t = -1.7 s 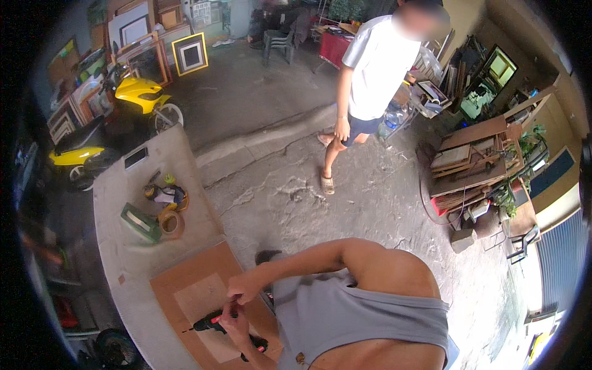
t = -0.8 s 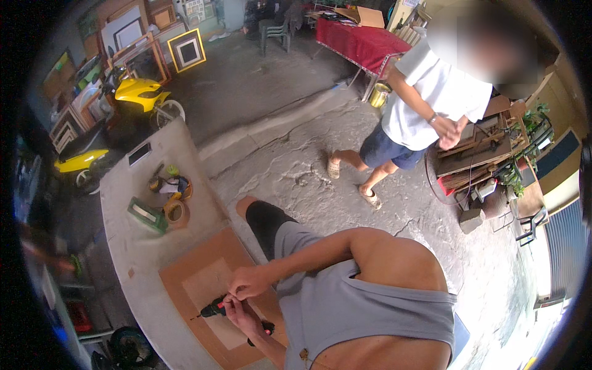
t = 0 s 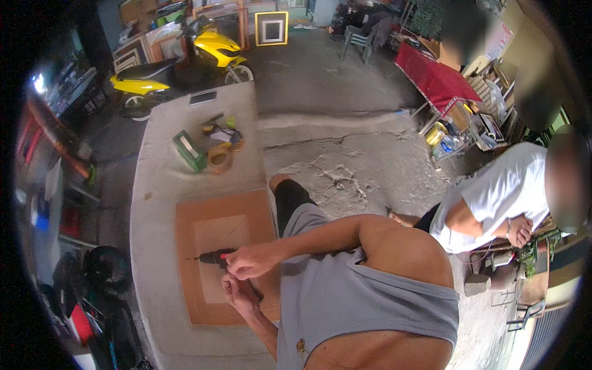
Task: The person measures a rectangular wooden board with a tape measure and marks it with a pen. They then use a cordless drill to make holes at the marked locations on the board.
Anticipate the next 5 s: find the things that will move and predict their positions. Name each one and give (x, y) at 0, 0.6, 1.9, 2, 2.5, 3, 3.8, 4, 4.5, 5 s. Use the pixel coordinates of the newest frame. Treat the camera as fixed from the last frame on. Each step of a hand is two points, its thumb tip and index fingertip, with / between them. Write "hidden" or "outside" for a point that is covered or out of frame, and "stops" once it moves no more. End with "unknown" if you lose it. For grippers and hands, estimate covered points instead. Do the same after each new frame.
black and red cordless drill: (226, 259) (226, 259) (235, 259) (234, 260) (260, 163) (323, 178) (325, 227) (327, 227) (313, 215) (312, 212)
small metal hanger fitting: (228, 269) (224, 273) (231, 318) (231, 319) hidden hidden hidden hidden hidden hidden
left hand: (230, 279)/(234, 276) (229, 282)/(232, 277) (228, 321)/(229, 318) (230, 322)/(230, 319) (252, 286)/(252, 284) (273, 233)/(269, 231) (271, 231)/(266, 230) (270, 230)/(266, 230) stops
right hand: (241, 278)/(245, 273) (238, 281)/(242, 277) (235, 274)/(239, 275) (232, 274)/(235, 275) (250, 196)/(232, 184) (325, 201)/(319, 192) (331, 238)/(316, 219) (332, 238)/(318, 220) (321, 228)/(309, 212) (322, 226)/(314, 211)

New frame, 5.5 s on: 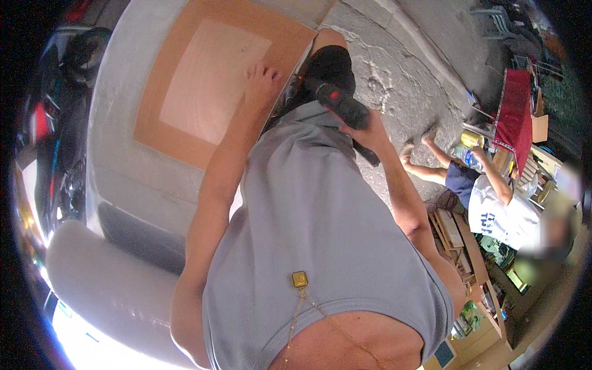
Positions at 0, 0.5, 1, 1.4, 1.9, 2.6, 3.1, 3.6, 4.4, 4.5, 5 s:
black and red cordless drill: (344, 105) (342, 118) (341, 120) (341, 122) (339, 107) (343, 111) (340, 108) (354, 79) (352, 78) (352, 78) (347, 74)
left hand: (279, 76)/(276, 71) (280, 81)/(277, 75) (280, 78)/(276, 73) (282, 81)/(276, 78) (284, 83)/(278, 80) (281, 92)/(275, 91) (281, 88)/(276, 88) (285, 82)/(281, 81) (284, 78)/(280, 78) stops
right hand: (342, 130)/(345, 105) (334, 140)/(345, 124) (335, 141)/(341, 126) (337, 146)/(343, 125) (337, 134)/(344, 118) (341, 138)/(345, 116) (351, 125)/(336, 97) (357, 103)/(350, 87) (367, 101)/(362, 77) (367, 99)/(362, 71) (365, 84)/(340, 61)

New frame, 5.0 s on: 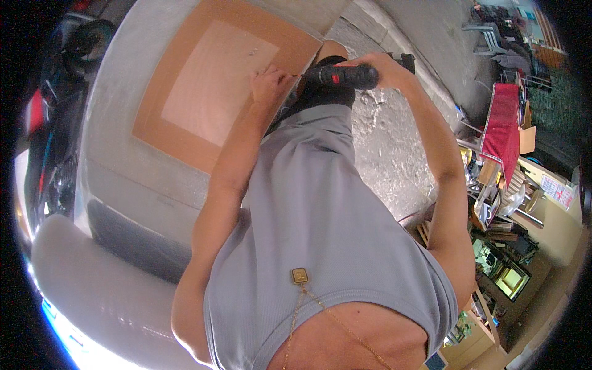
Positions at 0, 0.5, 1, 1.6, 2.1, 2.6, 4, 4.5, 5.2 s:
black and red cordless drill: (348, 76) (351, 78) (353, 82) (353, 82) (351, 84) (347, 88) (353, 104) (352, 117) (353, 128)
left hand: (290, 78)/(285, 76) (290, 78)/(286, 77) (290, 77)/(286, 77) (291, 78)/(286, 77) (291, 77)/(286, 76) (291, 78)/(285, 76) (271, 70)/(274, 73) (281, 77)/(279, 80) (282, 81)/(279, 77)
right hand: (364, 86)/(342, 64) (364, 100)/(364, 73) (364, 103)/(366, 76) (363, 103)/(365, 77) (362, 103)/(356, 79) (361, 92)/(340, 74) (349, 129)/(350, 110) (343, 138)/(348, 118) (341, 146)/(346, 126)

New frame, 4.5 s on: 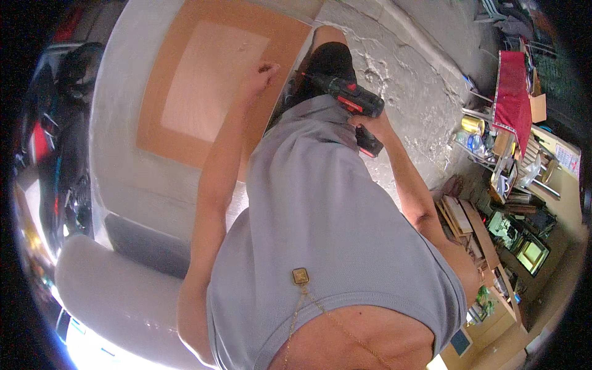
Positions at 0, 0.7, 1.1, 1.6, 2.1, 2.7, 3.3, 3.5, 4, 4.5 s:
black and red cordless drill: (356, 99) (359, 110) (357, 110) (359, 105) (350, 88) (344, 85) (341, 80) (337, 73) (339, 56) (333, 56)
right hand: (349, 122)/(352, 101) (349, 131)/(352, 109) (347, 130)/(350, 107) (349, 127)/(352, 103) (349, 112)/(353, 91) (344, 110)/(349, 89) (351, 100)/(353, 80) (348, 102)/(346, 73) (351, 79)/(350, 67) (347, 80)/(344, 66)

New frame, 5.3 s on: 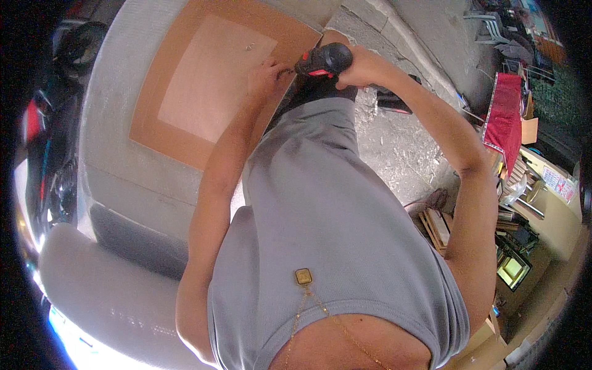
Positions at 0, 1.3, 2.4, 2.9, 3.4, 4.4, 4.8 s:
black and red cordless drill: (327, 62) (321, 60) (319, 64) (318, 65) (316, 69) (316, 65) (323, 53)
left hand: (290, 74)/(285, 70) (286, 77)/(287, 69) (285, 75)/(286, 70) (289, 76)/(287, 69) (289, 78)/(286, 67) (286, 73)/(284, 68) (273, 59)/(265, 52)
right hand: (338, 87)/(338, 71) (338, 84)/(335, 64) (337, 86)/(331, 58) (340, 78)/(320, 55) (338, 72)/(313, 54) (332, 67)/(312, 55) (338, 54)/(319, 50)

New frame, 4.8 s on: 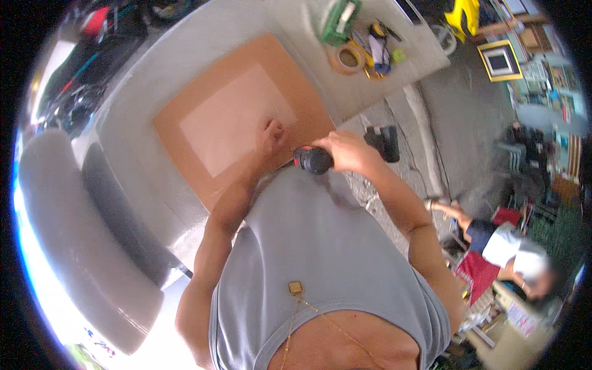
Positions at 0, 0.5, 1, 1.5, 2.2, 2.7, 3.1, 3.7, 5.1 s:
black and red cordless drill: (315, 158) (338, 106) (292, 91) (294, 103) (290, 81) stops
small metal hanger fitting: hidden hidden hidden hidden (280, 119) (287, 118) (292, 106) (293, 105) (296, 103)
left hand: (287, 134)/(284, 125) (275, 127)/(275, 120) (270, 126)/(268, 121) (257, 130)/(257, 130) (275, 126)/(274, 123) (284, 124)/(283, 121) (287, 123)/(284, 120) (289, 114)/(282, 109) (299, 110)/(293, 106)
right hand: (331, 162)/(318, 151) (357, 112)/(326, 93) (300, 94)/(291, 78) (314, 102)/(292, 89) (289, 119)/(279, 114) (293, 116)/(289, 114) (296, 105)/(293, 103) (301, 98)/(298, 94) (300, 102)/(295, 97)

